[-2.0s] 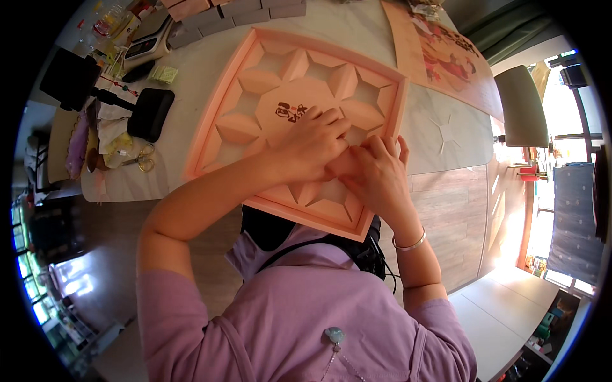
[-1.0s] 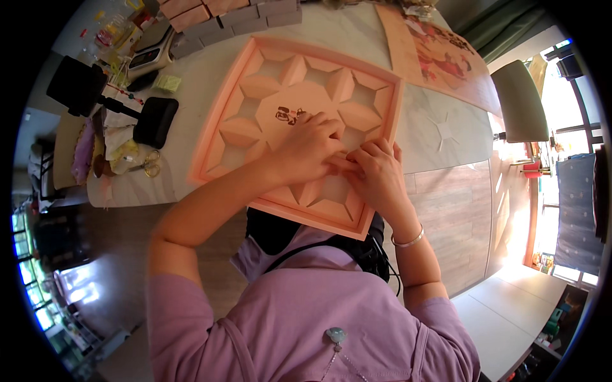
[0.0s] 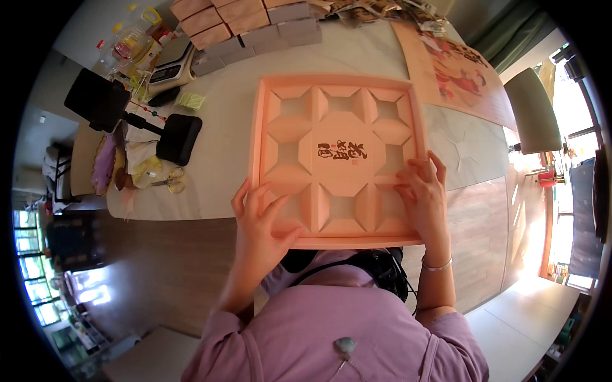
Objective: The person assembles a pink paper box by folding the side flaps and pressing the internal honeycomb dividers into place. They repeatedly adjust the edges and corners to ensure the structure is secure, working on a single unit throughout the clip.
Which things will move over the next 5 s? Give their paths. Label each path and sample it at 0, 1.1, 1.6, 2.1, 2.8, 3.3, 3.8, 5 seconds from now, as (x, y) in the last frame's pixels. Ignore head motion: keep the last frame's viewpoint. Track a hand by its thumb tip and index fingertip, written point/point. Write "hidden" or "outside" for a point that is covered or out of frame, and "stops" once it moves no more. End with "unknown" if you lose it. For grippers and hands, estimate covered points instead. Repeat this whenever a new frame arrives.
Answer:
pink paper box with divider insert: (340, 155) (345, 155) (342, 159) (345, 156) (338, 158) (341, 163) stops
left hand: (295, 227)/(286, 198) (332, 145)/(327, 117) (311, 168)/(306, 163) (305, 151)/(303, 130) (305, 158)/(314, 146) (307, 161)/(317, 149) (300, 156)/(308, 140) (301, 162)/(311, 149)
right hand: (401, 187)/(403, 176) (381, 170)/(393, 161) (378, 167)/(386, 167) (388, 150)/(380, 149) (373, 157)/(373, 161) (357, 153)/(361, 168) (370, 153)/(370, 173) (374, 158)/(376, 178)

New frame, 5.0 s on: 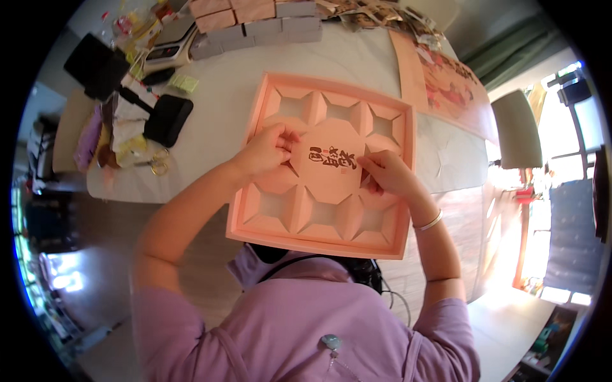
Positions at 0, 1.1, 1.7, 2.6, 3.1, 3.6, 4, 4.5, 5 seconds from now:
left hand: (288, 154)/(298, 143) (294, 153)/(299, 146) (316, 159)/(308, 160) (313, 160)/(312, 154) (313, 161)/(313, 153) (311, 160)/(311, 151) (281, 153)/(288, 128) (287, 144)/(288, 130) (284, 144)/(285, 133)
right hand: (359, 156)/(359, 176) (360, 157)/(361, 177) (360, 158)/(360, 177) (332, 150)/(336, 126) (330, 146)/(335, 137) (343, 134)/(343, 128) (397, 157)/(401, 140) (381, 151)/(381, 143) (380, 151)/(380, 145)

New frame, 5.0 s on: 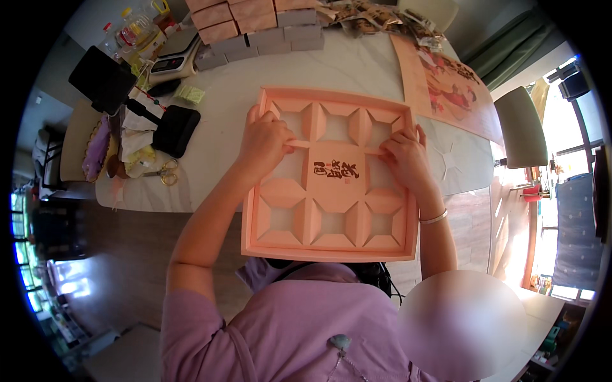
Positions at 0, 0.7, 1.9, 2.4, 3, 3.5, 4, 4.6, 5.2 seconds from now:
left hand: (290, 152)/(291, 142) (314, 155)/(310, 106) (297, 114)/(299, 91) (295, 108)/(294, 96) (269, 117)/(288, 88) (303, 174)/(312, 121) (298, 208)/(313, 149) (318, 209)/(334, 158) (317, 207)/(324, 161)
right hand: (384, 156)/(384, 150) (338, 172)/(332, 117) (343, 111)/(349, 99) (343, 109)/(349, 99) (358, 132)/(357, 92) (340, 200)/(332, 147) (333, 213)/(322, 150) (343, 208)/(334, 139) (339, 203)/(327, 139)

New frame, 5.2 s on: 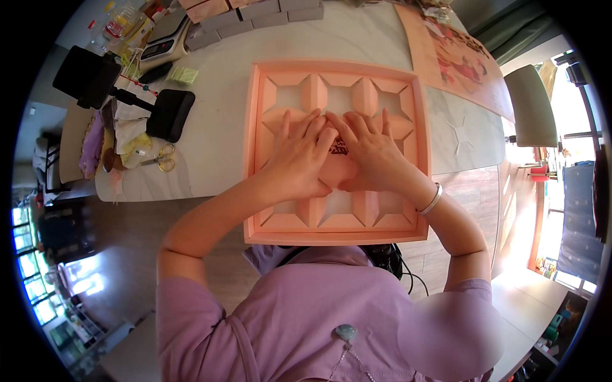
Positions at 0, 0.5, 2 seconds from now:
left hand: (324, 184)/(329, 135) (328, 173)/(333, 105) (325, 176)/(323, 115)
right hand: (347, 179)/(332, 111) (347, 172)/(336, 113) (357, 173)/(378, 146)

